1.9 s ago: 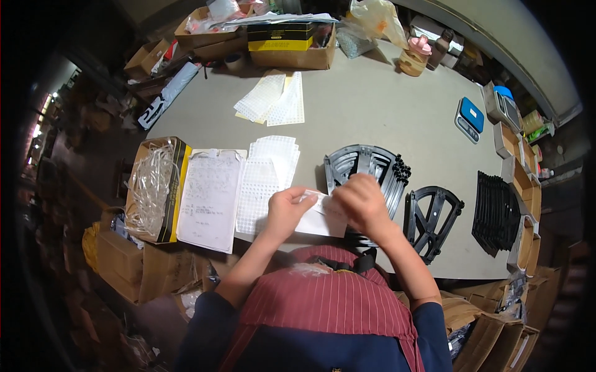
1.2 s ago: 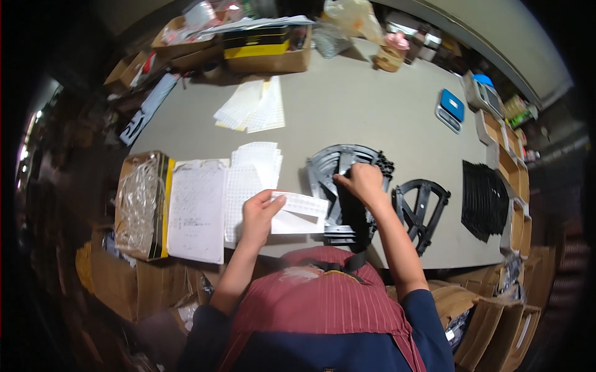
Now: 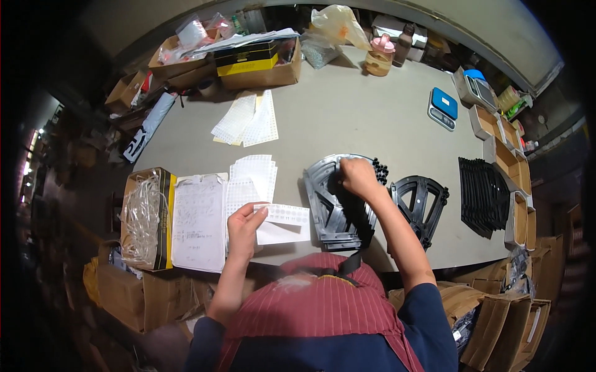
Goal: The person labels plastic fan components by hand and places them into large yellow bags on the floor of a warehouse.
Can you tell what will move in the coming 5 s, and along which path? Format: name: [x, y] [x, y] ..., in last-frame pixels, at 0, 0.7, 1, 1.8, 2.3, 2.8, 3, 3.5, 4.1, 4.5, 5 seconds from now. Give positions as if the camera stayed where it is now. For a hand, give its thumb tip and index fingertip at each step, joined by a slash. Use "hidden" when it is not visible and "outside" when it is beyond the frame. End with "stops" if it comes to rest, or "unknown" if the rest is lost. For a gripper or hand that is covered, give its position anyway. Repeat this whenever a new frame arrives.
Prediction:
white sticker sheet: [283, 223] [295, 222] [320, 225] [314, 231] [302, 231] [296, 236] [298, 235] [294, 233] [294, 232] [294, 230] [295, 220]
black plastic fan-shaped frame: [339, 196] [406, 200] [417, 211] [417, 211] [417, 211] [417, 211] [417, 211] hidden hidden hidden hidden
black plastic fan-shaped frame: hidden [342, 197] [342, 197] [342, 197] [342, 197] [342, 197] [342, 198] [415, 211] [416, 208] [416, 208] hidden
black plastic fan-shaped frame: hidden hidden hidden hidden hidden hidden hidden [344, 202] [344, 202] [339, 202] [416, 208]
left hand: [265, 210]/[268, 205] [276, 208]/[279, 203] [304, 213]/[305, 206] [314, 218]/[313, 213] [298, 217]/[299, 216] [292, 224]/[293, 222] [292, 222]/[293, 220] [287, 220]/[290, 218] [287, 221]/[288, 218] [286, 219]/[287, 216] [285, 209]/[285, 208]
right hand: [346, 178]/[346, 169] [403, 191]/[413, 183] [386, 204]/[393, 192] [332, 219]/[331, 212] [326, 211]/[327, 205] [350, 177]/[362, 175] [335, 193]/[354, 194] [409, 201]/[423, 207] [349, 181]/[352, 176] [338, 196]/[351, 180] [414, 201]/[424, 197]

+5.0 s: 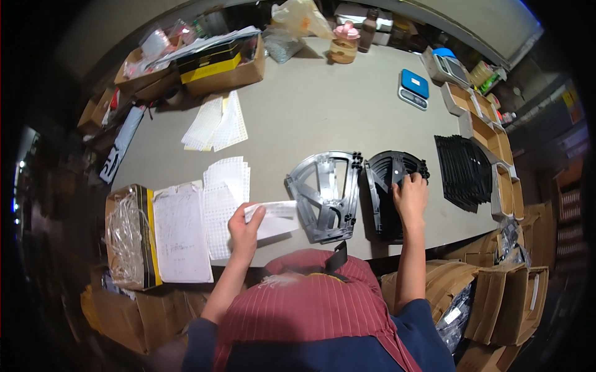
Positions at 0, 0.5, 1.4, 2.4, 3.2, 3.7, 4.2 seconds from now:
white sticker sheet: [273, 219] [292, 222] [274, 227] [274, 226] [272, 226] [288, 226] [287, 230]
black plastic fan-shaped frame: [324, 193] [324, 193] [326, 193] [396, 185] hidden hidden hidden
black plastic fan-shaped frame: hidden hidden hidden [328, 193] [342, 174] [392, 187] [392, 187]
left hand: [262, 209]/[261, 209] [287, 211]/[285, 207] [265, 216]/[266, 214] [264, 216]/[263, 213] [262, 216]/[261, 213] [278, 216]/[279, 213] [279, 215]/[280, 212]
right hand: [393, 184]/[402, 179] [319, 212]/[313, 204] [321, 175]/[337, 174] [330, 178]/[329, 173] [345, 166]/[356, 146] [340, 203]/[342, 191] [313, 216]/[313, 210]

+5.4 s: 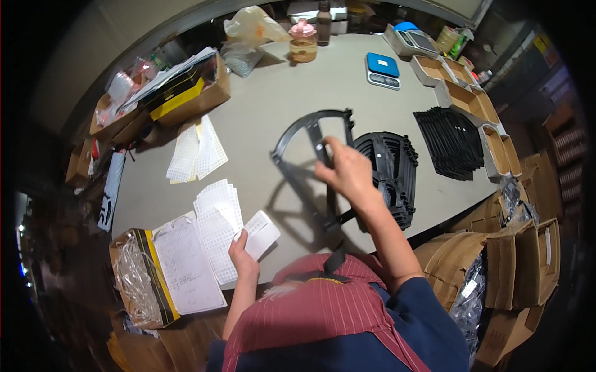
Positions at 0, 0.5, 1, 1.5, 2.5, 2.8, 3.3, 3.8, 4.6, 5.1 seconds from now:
white sticker sheet: [259, 234] [266, 231] [271, 231] [270, 233] [265, 227] [266, 226] [262, 240] [244, 221] [210, 280] [190, 155]
black plastic fan-shaped frame: [315, 163] [386, 179] [386, 175] [363, 144] [267, 75] [272, 79] stops
stack of black fan-shaped frames: [385, 179] [385, 179] [391, 185] [370, 153] [275, 81] stops
left hand: [244, 232]/[244, 228] [250, 228]/[249, 224] [255, 227]/[251, 220] [256, 229]/[254, 224] [269, 230]/[260, 222] [271, 233]/[260, 221] [266, 244]/[259, 230] [260, 241]/[247, 226] [234, 285]/[221, 280] [241, 322]/[225, 321]
right hand: [321, 165]/[330, 147] [385, 180]/[398, 169] [399, 243]/[403, 203] [390, 207]/[384, 165] [308, 124]/[293, 97] [287, 201]/[291, 204] [274, 209]/[284, 213] [279, 209]/[276, 196] [245, 248]/[227, 237] [216, 149]/[216, 132]

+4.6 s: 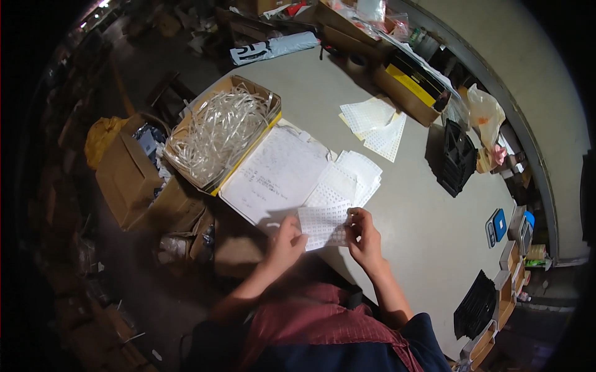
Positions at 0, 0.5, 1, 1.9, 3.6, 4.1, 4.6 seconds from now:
white sticker sheet: [324, 225] [392, 131] [375, 123] hidden hidden hidden hidden
large open yellow bag: hidden hidden hidden [103, 146] [103, 146] [125, 160] [107, 142]
left hand: [303, 235]/[298, 221] [258, 259]/[248, 243] [262, 310]/[248, 301] outside [90, 159]/[91, 153] [129, 142]/[130, 143] [115, 128]/[119, 121]
right hand: [351, 229]/[355, 209] [402, 147]/[413, 140] [305, 206]/[301, 197] [164, 206]/[157, 188] [166, 242]/[172, 242] [127, 242]/[133, 241] [95, 167]/[97, 160]

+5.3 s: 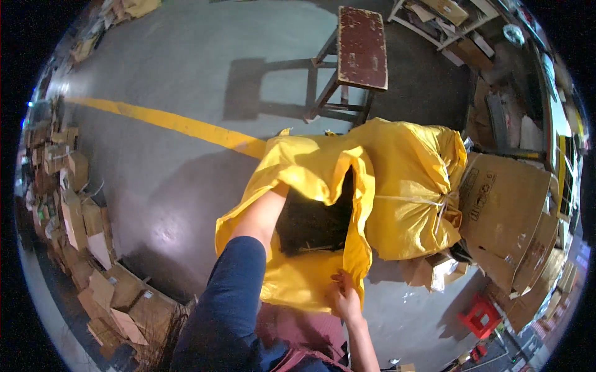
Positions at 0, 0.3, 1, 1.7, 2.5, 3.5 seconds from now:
tied bundle of black frames: hidden hidden hidden [326, 243] [413, 343] [406, 367]
tied bundle of black frames: hidden hidden hidden hidden [320, 217] [388, 353]
left hand: [311, 164]/[307, 149] [309, 161]/[305, 146] [312, 167]/[306, 156] [315, 248]/[314, 224] [316, 230]/[317, 202] [384, 355]/[398, 343]
right hand: [332, 286]/[336, 272] [322, 272]/[326, 269] [319, 283]/[318, 284] [334, 276]/[332, 262] [413, 370]/[409, 350] outside

